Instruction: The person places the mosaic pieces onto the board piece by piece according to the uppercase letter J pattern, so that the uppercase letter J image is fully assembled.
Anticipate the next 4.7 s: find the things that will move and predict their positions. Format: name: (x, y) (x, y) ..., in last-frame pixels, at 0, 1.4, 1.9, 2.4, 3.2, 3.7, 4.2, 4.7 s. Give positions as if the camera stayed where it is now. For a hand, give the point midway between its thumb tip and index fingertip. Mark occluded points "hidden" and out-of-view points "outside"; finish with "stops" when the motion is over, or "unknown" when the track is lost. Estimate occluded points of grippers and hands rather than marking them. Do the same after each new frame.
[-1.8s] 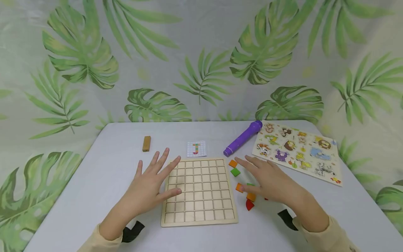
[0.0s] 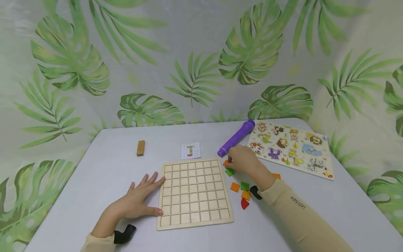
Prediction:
orange square tile: (227, 164) (229, 161) (212, 162) (194, 164) (184, 171) stops
right hand: (230, 165) (232, 163) (215, 165) (197, 167) (187, 172) (185, 173) stops

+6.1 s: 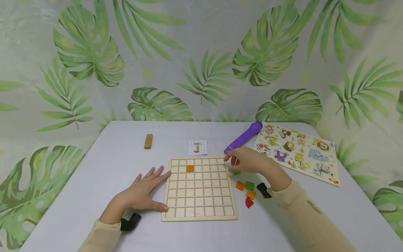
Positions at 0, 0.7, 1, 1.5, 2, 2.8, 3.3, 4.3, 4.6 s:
orange square tile: (240, 185) (239, 185) (239, 185) (239, 185) (240, 180) (218, 165) (210, 166) (206, 168) (206, 168)
right hand: (229, 166) (239, 183) (238, 186) (240, 186) (241, 181) (219, 166) (211, 167) (207, 169) (207, 169)

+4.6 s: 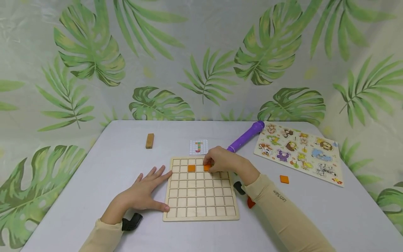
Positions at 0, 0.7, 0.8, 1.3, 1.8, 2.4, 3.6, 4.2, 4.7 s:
green square tile: (237, 171) (237, 171) (237, 171) (237, 171) (237, 171) (236, 170) (236, 170) (234, 168) (224, 165)
right hand: (209, 169) (209, 169) (209, 169) (211, 167) (226, 165) (237, 169) (237, 171) (236, 169) (226, 165)

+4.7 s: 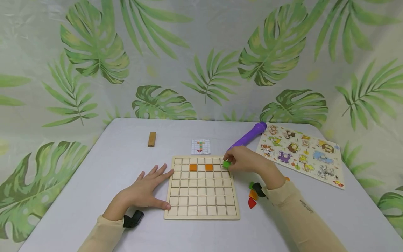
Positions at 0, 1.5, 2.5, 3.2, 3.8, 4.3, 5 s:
green square tile: (226, 165) (201, 167) stops
right hand: (228, 165) (204, 167) (203, 168) (213, 165) (243, 165) (271, 171) (285, 179)

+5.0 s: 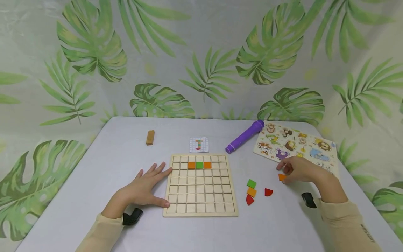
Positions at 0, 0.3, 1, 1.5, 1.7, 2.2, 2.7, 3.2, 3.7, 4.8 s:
orange square tile: (282, 177) (282, 177) (281, 176) (279, 175) (277, 173) (272, 171) (256, 167) (237, 162) (218, 163) (199, 172)
right hand: (283, 176) (283, 177) (283, 177) (281, 176) (278, 175) (272, 173) (257, 169) (239, 164) (220, 164) (202, 173)

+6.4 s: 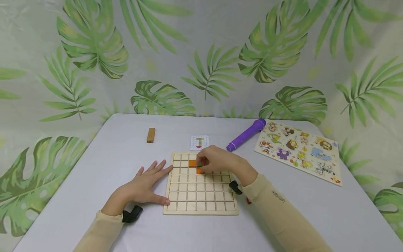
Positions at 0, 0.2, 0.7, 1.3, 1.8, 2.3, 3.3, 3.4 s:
right hand: (202, 169) (208, 165) (238, 166) (255, 181) (255, 184) (255, 184) (251, 181) (251, 181)

